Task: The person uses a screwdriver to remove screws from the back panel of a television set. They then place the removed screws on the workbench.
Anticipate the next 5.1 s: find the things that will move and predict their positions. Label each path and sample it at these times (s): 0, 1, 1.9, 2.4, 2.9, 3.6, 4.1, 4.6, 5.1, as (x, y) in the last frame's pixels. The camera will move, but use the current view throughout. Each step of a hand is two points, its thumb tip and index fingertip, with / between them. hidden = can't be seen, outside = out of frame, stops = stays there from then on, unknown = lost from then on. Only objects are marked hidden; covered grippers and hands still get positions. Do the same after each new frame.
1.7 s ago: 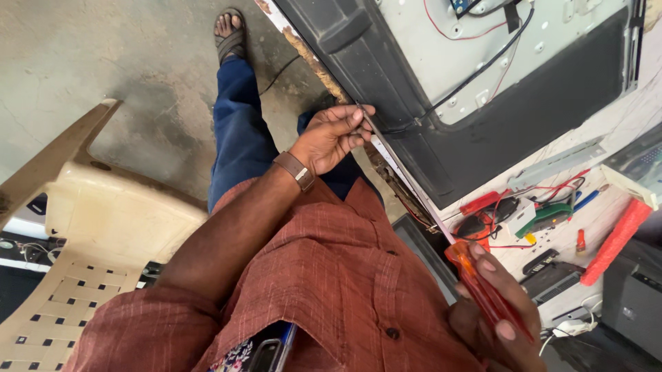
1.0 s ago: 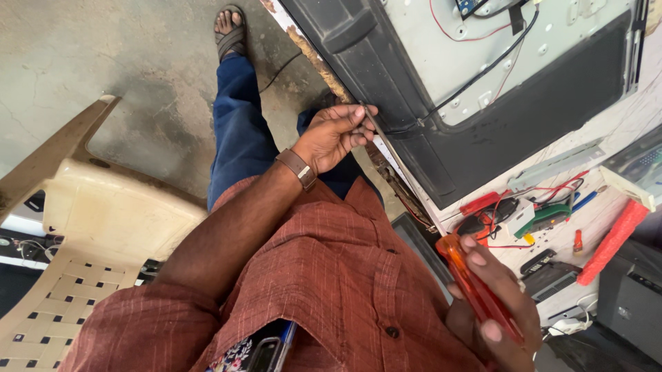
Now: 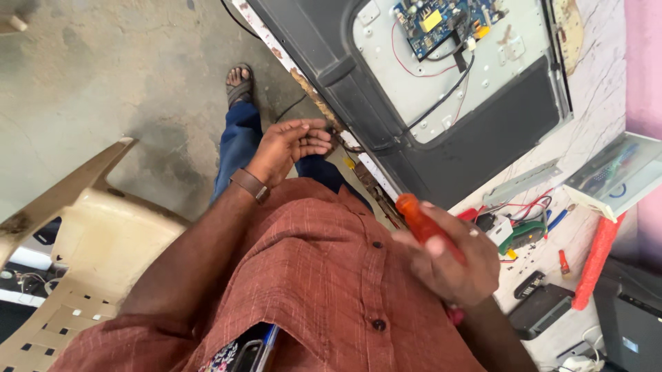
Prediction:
long screwdriver with orange-red handle: (408, 206) (411, 215) (405, 217) (413, 212) (414, 213) (414, 210) (520, 238) (558, 257) (558, 246)
left hand: (307, 125)/(325, 125) (337, 130)/(348, 131) (338, 129)/(349, 130) (339, 128)/(349, 128) (340, 127)/(350, 127) (339, 126)/(349, 128) (333, 120)/(352, 124) (350, 118)/(381, 114) (343, 114)/(374, 109)
right hand: (398, 233)/(432, 229) (397, 241)/(430, 234) (404, 244)/(428, 251) (401, 237)/(433, 234) (399, 238)/(440, 243) (410, 226)/(434, 231) (543, 267)/(635, 285) (596, 288)/outside (599, 277)/(647, 270)

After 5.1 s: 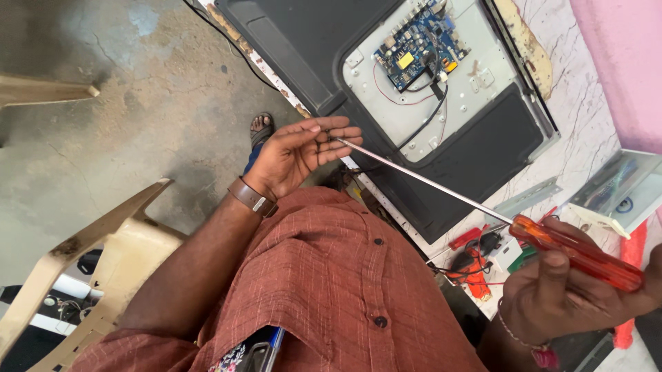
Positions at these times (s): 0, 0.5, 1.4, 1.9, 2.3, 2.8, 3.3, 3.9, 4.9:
long screwdriver with orange-red handle: (519, 226) (508, 215) (456, 189) (399, 165) (386, 162) (379, 160) (371, 159) (352, 154) (345, 140)
left hand: (316, 123)/(344, 120) (306, 133)/(322, 125) (292, 118)/(305, 115) (296, 110)/(311, 108) (299, 109)/(313, 108) (301, 110)/(315, 109) (303, 110)/(317, 109) (304, 117)/(315, 115) (316, 122)/(327, 119)
right hand: (558, 249)/(604, 239) (547, 238)/(640, 242) (486, 204)/(580, 205) (421, 175)/(478, 176) (407, 175)/(449, 177) (401, 177)/(436, 176) (396, 179)/(426, 168) (372, 190)/(394, 172) (355, 170)/(380, 135)

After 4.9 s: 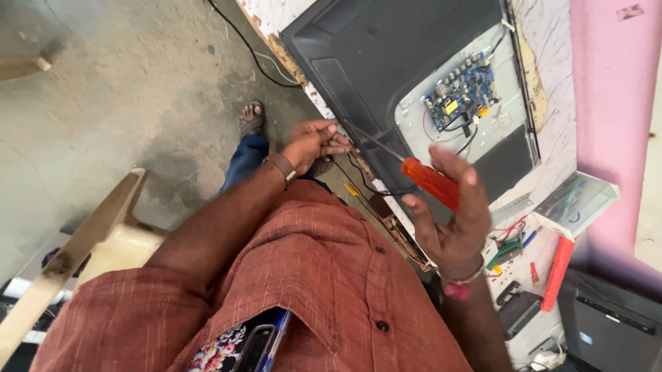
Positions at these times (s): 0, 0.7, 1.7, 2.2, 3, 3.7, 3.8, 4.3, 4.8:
left hand: (332, 126)/(341, 124) (334, 127)/(342, 125) (335, 124)/(343, 122) (335, 125)/(343, 123) (336, 125)/(344, 124) (333, 131)/(340, 128) (333, 130)/(340, 126) (331, 117)/(340, 117) (302, 123)/(321, 127)
right hand: (408, 193)/(460, 172) (400, 196)/(438, 169) (407, 189)/(458, 163) (407, 188)/(454, 162) (410, 185)/(464, 162) (417, 188)/(460, 165) (413, 188)/(453, 164) (401, 186)/(432, 163) (418, 175)/(434, 162)

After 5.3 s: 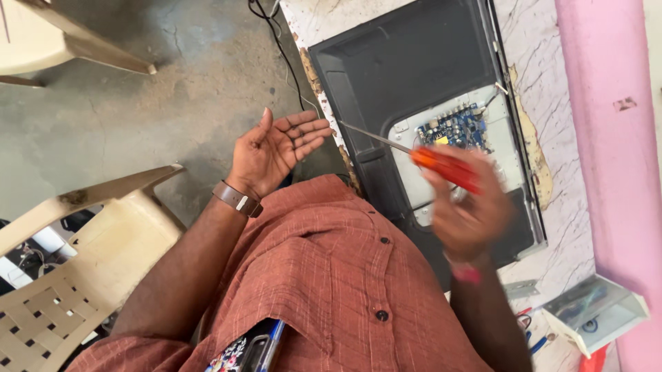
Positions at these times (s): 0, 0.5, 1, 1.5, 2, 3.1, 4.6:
long screwdriver with orange-red handle: (419, 156) (567, 240) (535, 235) (542, 236) (555, 248) (492, 169) (387, 113)
handful of small black screws: (298, 132) (329, 128) (341, 130) (339, 131) hidden hidden hidden
left hand: (265, 105)/(315, 113) (284, 99)/(346, 109) (290, 95)/(361, 108) (289, 97)/(356, 109) (340, 125)/(359, 122) (315, 80)/(323, 86) (308, 70)/(321, 71)
right hand: (435, 172)/(473, 148) (613, 260)/(605, 252) (582, 255)/(660, 259) (586, 255)/(652, 252) (602, 274)/outside (527, 182)/(619, 197) (406, 138)/(437, 122)

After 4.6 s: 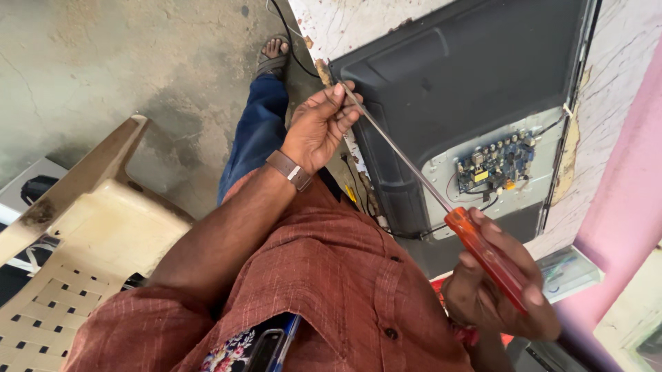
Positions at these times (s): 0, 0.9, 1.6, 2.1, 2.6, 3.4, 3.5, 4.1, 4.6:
long screwdriver with orange-red handle: (456, 218) (425, 205) (399, 211) (398, 213) (476, 210) (511, 230) (509, 218) (443, 207) (432, 199)
left hand: (337, 88)/(351, 87) (332, 89)/(344, 90) (338, 94)/(329, 77) (339, 91)/(332, 81) (345, 100)/(341, 92) (341, 105)/(336, 100) (342, 100)/(337, 95) (348, 84)/(346, 76) (347, 81)/(345, 74)
right hand: (474, 248)/(527, 275) (436, 245)/(471, 267) (379, 249)/(408, 279) (380, 255)/(406, 265) (440, 251)/(479, 249) (470, 261)/(495, 261) (473, 263)/(499, 264) (409, 241)/(446, 255) (403, 237)/(440, 244)

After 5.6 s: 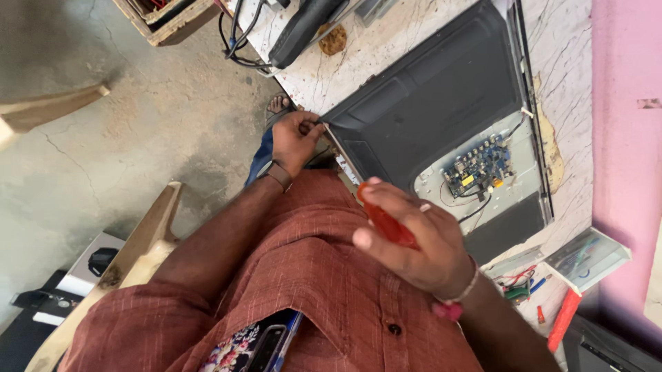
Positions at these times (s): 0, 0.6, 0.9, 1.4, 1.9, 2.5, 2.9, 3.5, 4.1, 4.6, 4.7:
long screwdriver with orange-red handle: (366, 192) (370, 191) (380, 186) (387, 179) (404, 178) (470, 208) (480, 228) (456, 228) (547, 314) (477, 266) (463, 257)
left hand: (322, 126)/(318, 121) (323, 126)/(318, 122) (323, 128)/(319, 123) (321, 129)/(318, 124) (324, 130)/(319, 127) (323, 138)/(316, 133) (341, 135)/(335, 130) (342, 136)/(333, 127) (317, 149)/(313, 139) (409, 231)/(400, 225) (430, 239)/(420, 234)
right hand: (366, 227)/(361, 226) (358, 225)/(363, 223) (366, 213)/(368, 212) (377, 215)/(377, 212) (392, 220)/(394, 215) (451, 223)/(465, 246) (464, 245)/(470, 269) (445, 240)/(445, 251) (549, 335)/(552, 336) (467, 282)/(471, 277) (456, 272)/(460, 268)

